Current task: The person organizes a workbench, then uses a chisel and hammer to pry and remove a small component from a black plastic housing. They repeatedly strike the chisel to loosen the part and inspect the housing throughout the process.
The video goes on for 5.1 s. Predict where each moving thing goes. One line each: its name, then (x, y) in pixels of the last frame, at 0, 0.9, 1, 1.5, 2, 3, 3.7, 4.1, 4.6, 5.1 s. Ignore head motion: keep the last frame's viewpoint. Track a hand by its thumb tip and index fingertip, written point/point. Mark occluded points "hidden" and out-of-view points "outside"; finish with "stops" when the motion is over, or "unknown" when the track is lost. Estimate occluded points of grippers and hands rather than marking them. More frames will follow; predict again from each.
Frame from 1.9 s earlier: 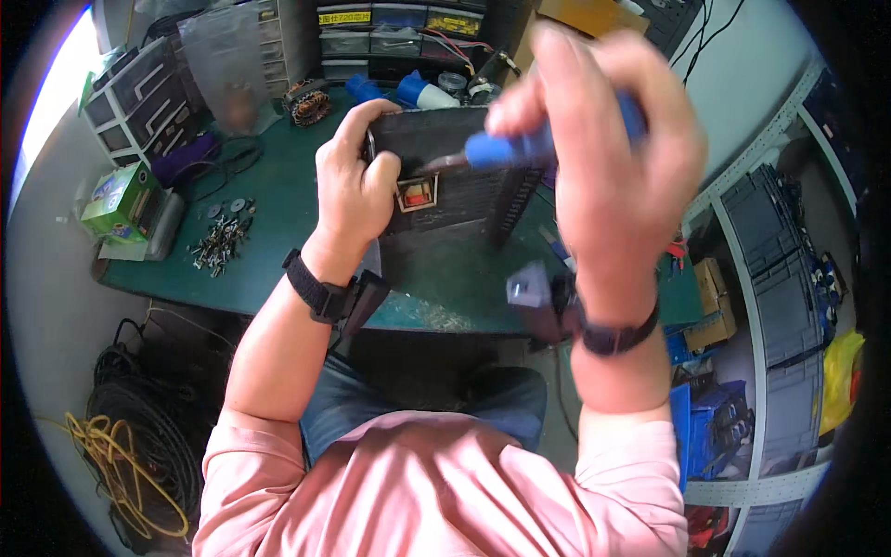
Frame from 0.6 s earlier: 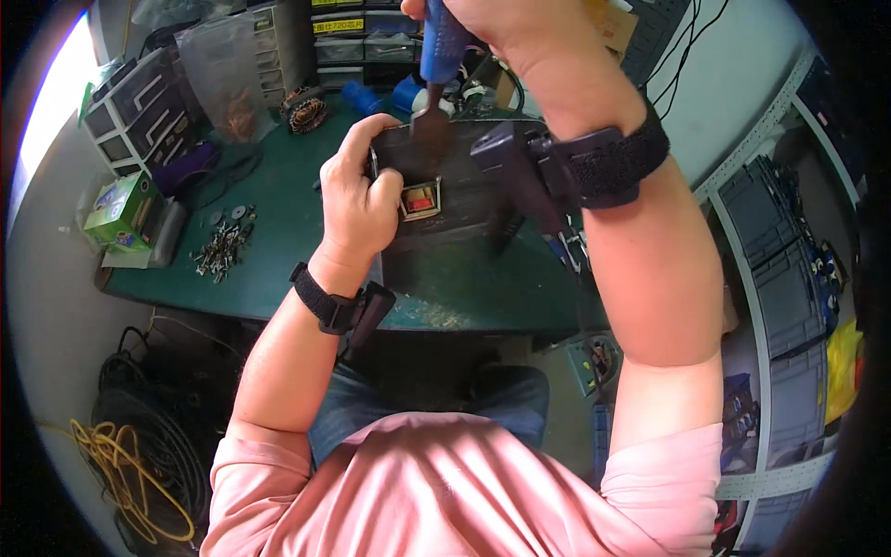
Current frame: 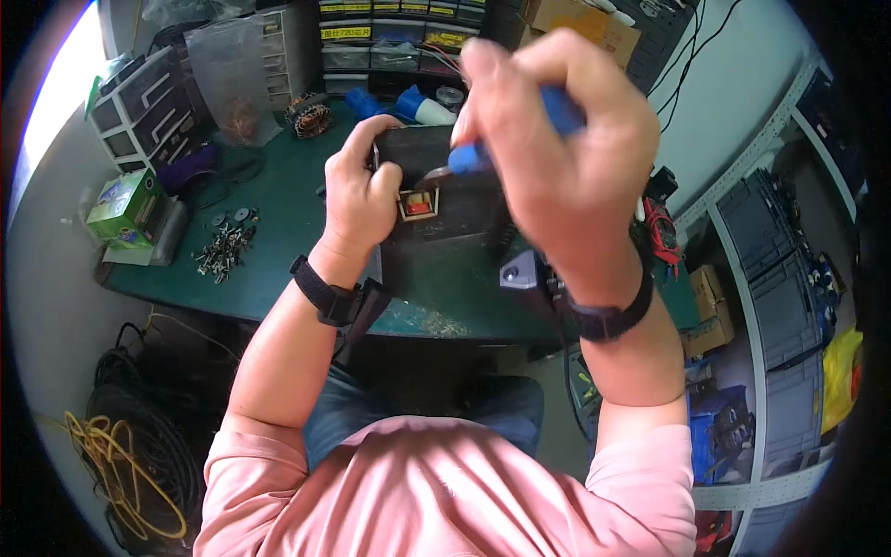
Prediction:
black housing panel: (452, 195) (451, 197) (455, 207) (453, 194) (469, 189) (461, 181) (462, 178) (466, 178) (473, 190) (468, 183)
blue-handled chisel: (476, 156) (423, 98) (434, 122) (434, 74) (556, 76) (578, 175) (558, 186) (558, 188) (587, 227) (598, 234)
left hand: (384, 163)/(393, 124) (382, 173)/(390, 129) (389, 182)/(403, 136) (386, 171)/(395, 123) (391, 177)/(403, 131) (382, 174)/(392, 128) (385, 172)/(393, 127) (388, 176)/(396, 129) (392, 191)/(398, 141) (387, 178)/(390, 129)
right hand: (468, 69)/(486, 96) outside/(385, 22) outside/(417, 10) outside outside/(628, 11) (673, 81)/(658, 131) (671, 123)/(651, 162) (623, 141)/(624, 167) (655, 230)/(655, 228) (636, 282)/(645, 263)

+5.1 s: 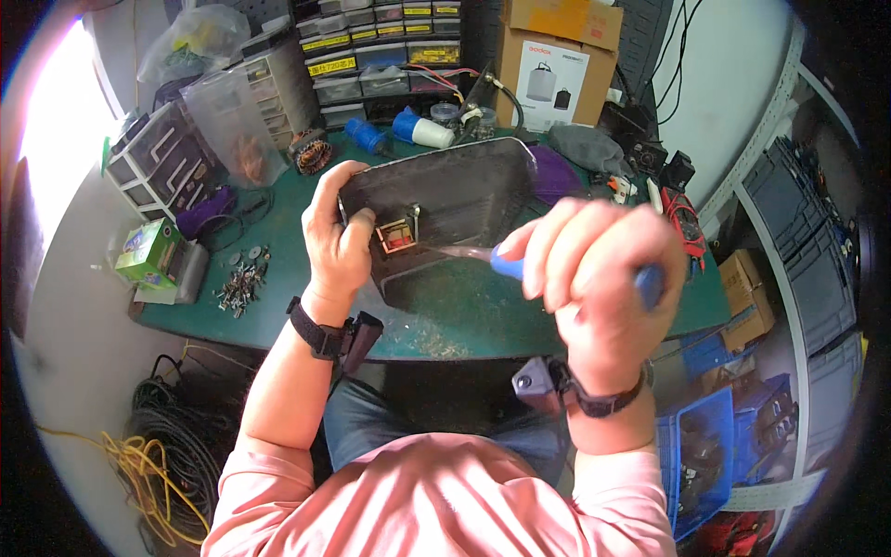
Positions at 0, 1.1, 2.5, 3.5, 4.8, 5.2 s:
black housing panel: (443, 206) (430, 205) (443, 205) (448, 205) (432, 284) (421, 299)
blue-handled chisel: (512, 262) (413, 137) (495, 108) (647, 246) (551, 294) (543, 290)
small transformer: (397, 234) (393, 226) (400, 226) (401, 200) (381, 265) (379, 270)
left hand: (362, 213)/(358, 166) (351, 189)/(351, 158) (361, 184)/(367, 158) (368, 128)/(371, 126) (361, 217)/(364, 234) (375, 243)/(353, 219)
right hand: (560, 317)/(588, 288) (360, 15)/(373, 46) outside/(543, 54) (706, 140)/(675, 156) (570, 315)/(580, 294) (459, 351)/(465, 332)

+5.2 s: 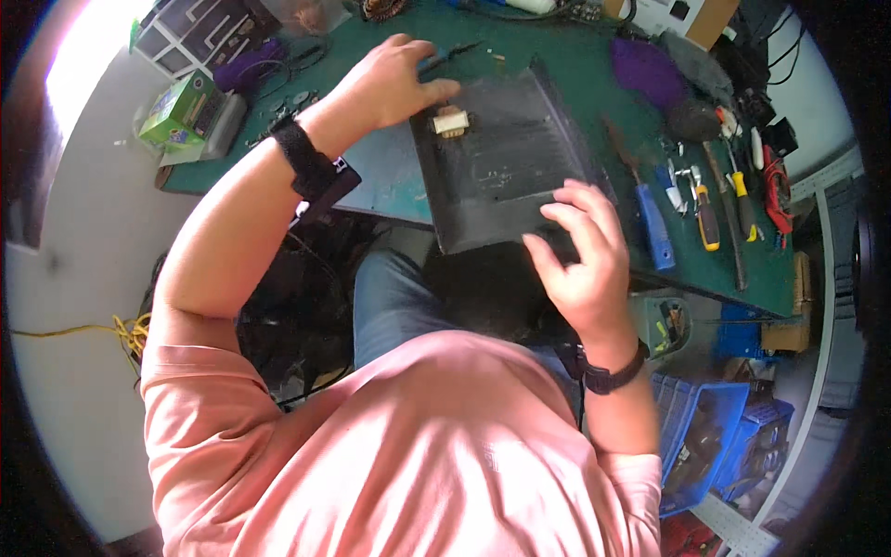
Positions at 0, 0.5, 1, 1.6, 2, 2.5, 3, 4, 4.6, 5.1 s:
left hand: (450, 88)/(425, 61) (448, 137)/(438, 110) (452, 121)/(430, 107) (449, 145)/(440, 115) (442, 132)/(429, 105) (438, 120)/(428, 100) (432, 123)/(435, 105) (437, 126)/(431, 104) (432, 98)/(421, 48) (438, 161)/(408, 116)
right hand: (539, 236)/(554, 212) (493, 243)/(491, 214) (491, 247)/(493, 215) (491, 252)/(492, 220) (493, 248)/(494, 220) (490, 249)/(490, 221) (489, 248)/(489, 220) (484, 246)/(490, 216) (477, 240)/(487, 202) (454, 130)/(456, 102)

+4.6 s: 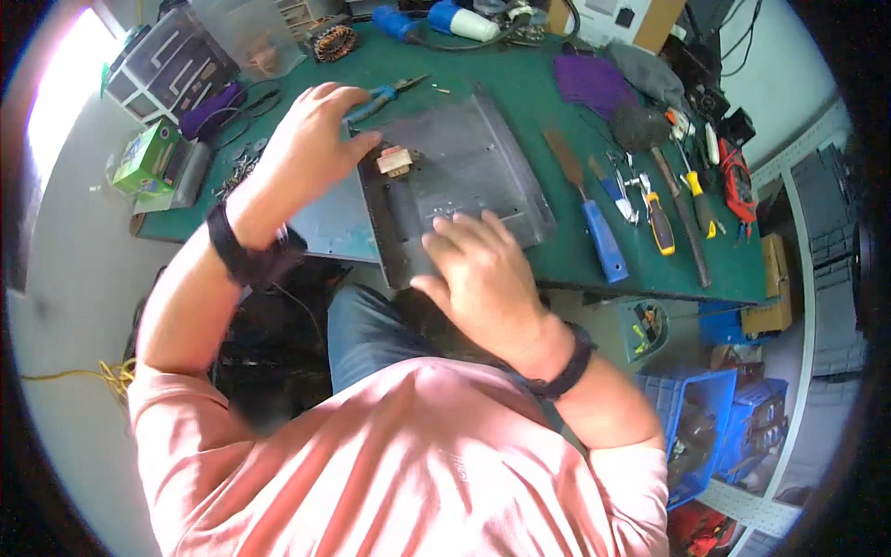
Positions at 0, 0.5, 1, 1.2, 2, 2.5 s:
black housing panel: (452, 181) (445, 190) (435, 188) stops
left hand: (376, 143)/(363, 95) (389, 201)/(357, 160) (386, 208)/(358, 165) (387, 209)/(359, 160) (382, 213)/(358, 161) (373, 209)/(353, 163)
right hand: (429, 275)/(434, 238) (401, 171)/(401, 143) (397, 153)/(407, 146) (398, 147)/(410, 143) (386, 148)/(404, 140) (386, 158)/(404, 139)

